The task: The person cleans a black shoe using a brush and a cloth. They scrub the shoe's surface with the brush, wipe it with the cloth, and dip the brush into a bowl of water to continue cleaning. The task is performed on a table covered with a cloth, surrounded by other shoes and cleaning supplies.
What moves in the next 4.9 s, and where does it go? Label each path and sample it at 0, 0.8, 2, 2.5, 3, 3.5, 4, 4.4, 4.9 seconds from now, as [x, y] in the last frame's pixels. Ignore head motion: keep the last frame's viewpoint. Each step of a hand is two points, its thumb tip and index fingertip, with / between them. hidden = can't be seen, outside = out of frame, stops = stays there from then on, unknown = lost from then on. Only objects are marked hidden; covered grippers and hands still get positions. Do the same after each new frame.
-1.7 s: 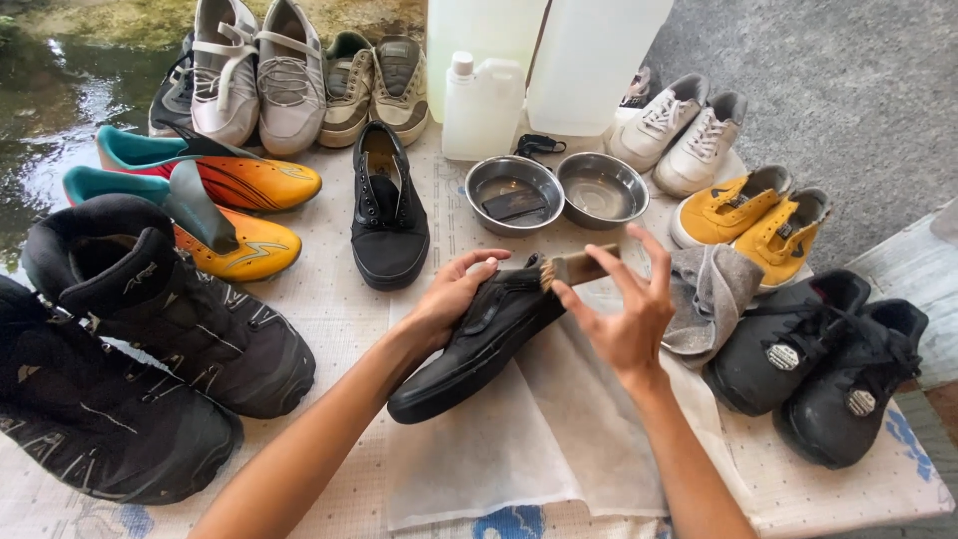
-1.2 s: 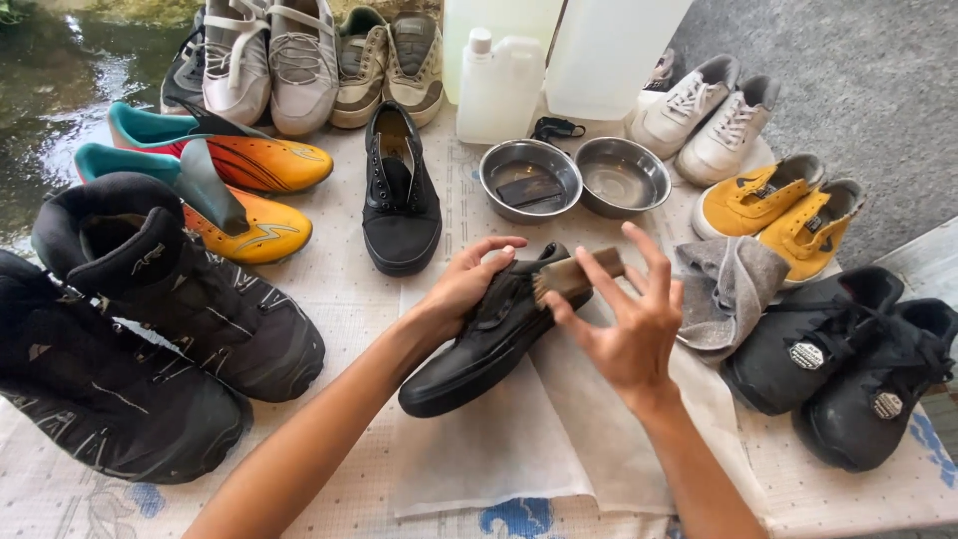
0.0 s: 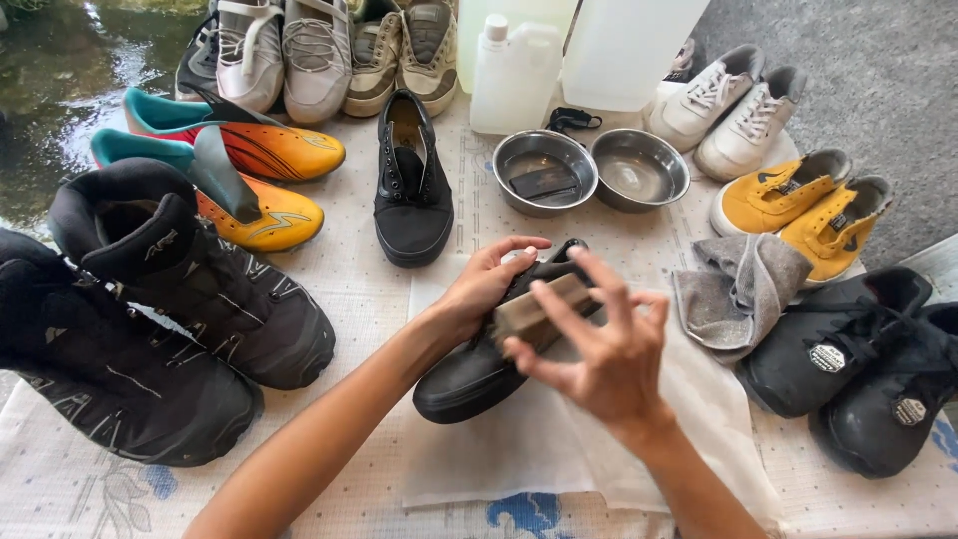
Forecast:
black low-top sneaker: [491, 344] [493, 346] [502, 331] [501, 329] [500, 328] [499, 322] [500, 324] stops
wooden shoe brush: [539, 311] [532, 320] [586, 278] [566, 284] [575, 269] [606, 265] [605, 264] [615, 258] [580, 273]
right hand: [508, 339]/[535, 284] [501, 354]/[519, 299] [568, 301]/[604, 253] [536, 312]/[574, 263] [547, 296]/[585, 256] [575, 281]/[619, 252] [580, 278]/[620, 247] [586, 274]/[627, 238] [557, 295]/[586, 248]

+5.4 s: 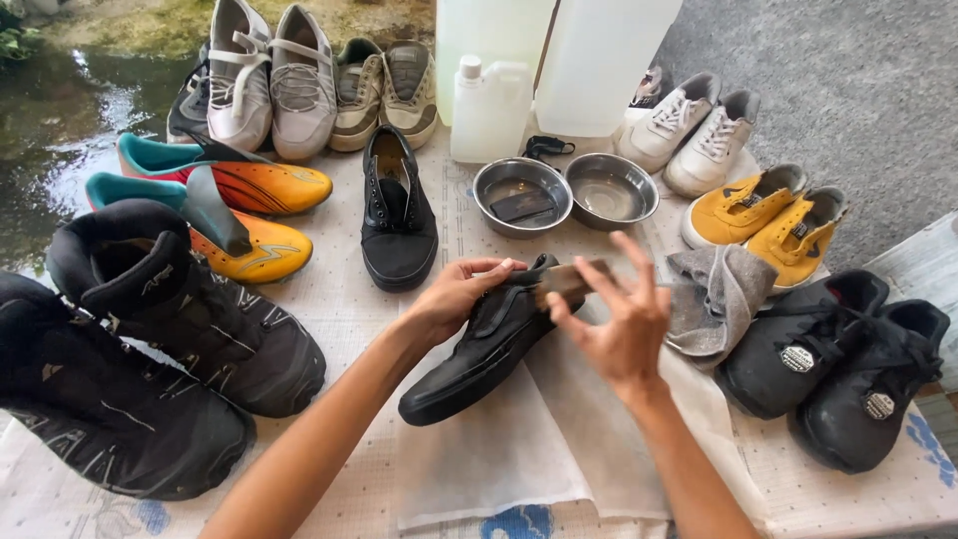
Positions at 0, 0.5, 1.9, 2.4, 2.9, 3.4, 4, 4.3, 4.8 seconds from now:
wooden shoe brush: [573, 280] [590, 269] [539, 305] [517, 313] [523, 304] [544, 295] [498, 331] [573, 276] [528, 300]
right hand: [547, 297]/[578, 260] [568, 286]/[593, 248] [534, 323]/[554, 273] [503, 356]/[520, 299] [504, 337]/[531, 289] [535, 328]/[570, 275] [485, 365]/[506, 309] [551, 291]/[579, 255] [506, 331]/[530, 283]

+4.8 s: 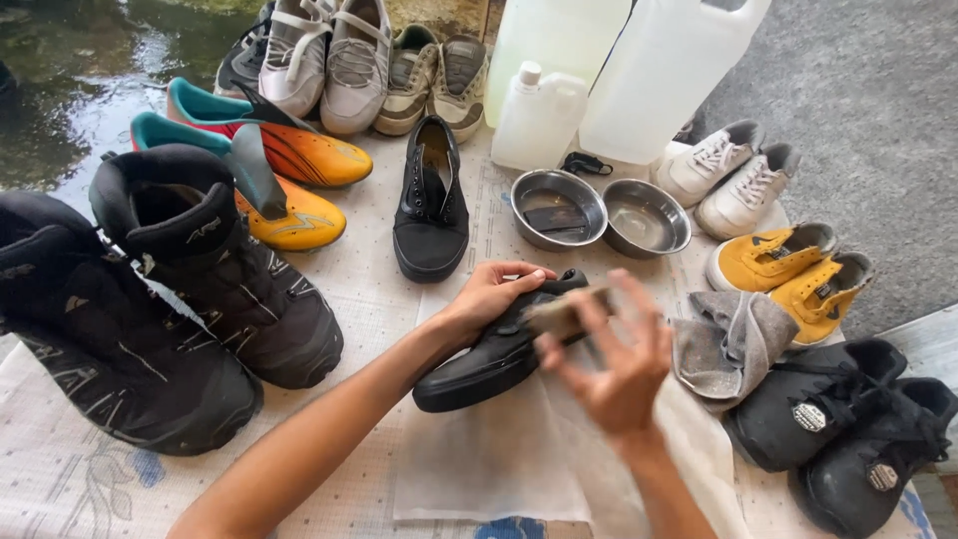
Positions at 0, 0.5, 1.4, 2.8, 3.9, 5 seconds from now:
wooden shoe brush: [566, 314] [540, 331] [630, 295] [585, 315] [623, 299] [677, 263]
left hand: [542, 273]/[549, 266] [547, 277]/[557, 280] [543, 274]/[551, 269] [546, 276]/[554, 271] [546, 276]/[553, 271] [553, 290]/[560, 288]
right hand: [539, 342]/[571, 298] [511, 366]/[540, 314] [602, 307]/[634, 277] [553, 338]/[582, 292] [571, 313]/[608, 282] [708, 261]/[691, 267]

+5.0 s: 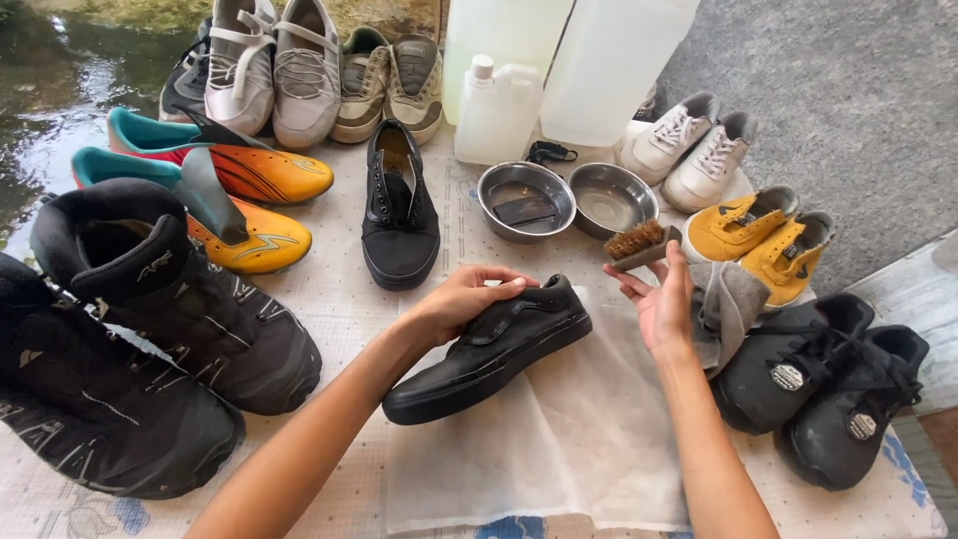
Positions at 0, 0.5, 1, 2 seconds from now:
wooden shoe brush: [641, 246] [637, 263] [627, 253] [625, 275]
right hand: [675, 238]/[661, 245] [664, 255]/[655, 253] [635, 263]/[645, 256] [771, 301]/[774, 277]

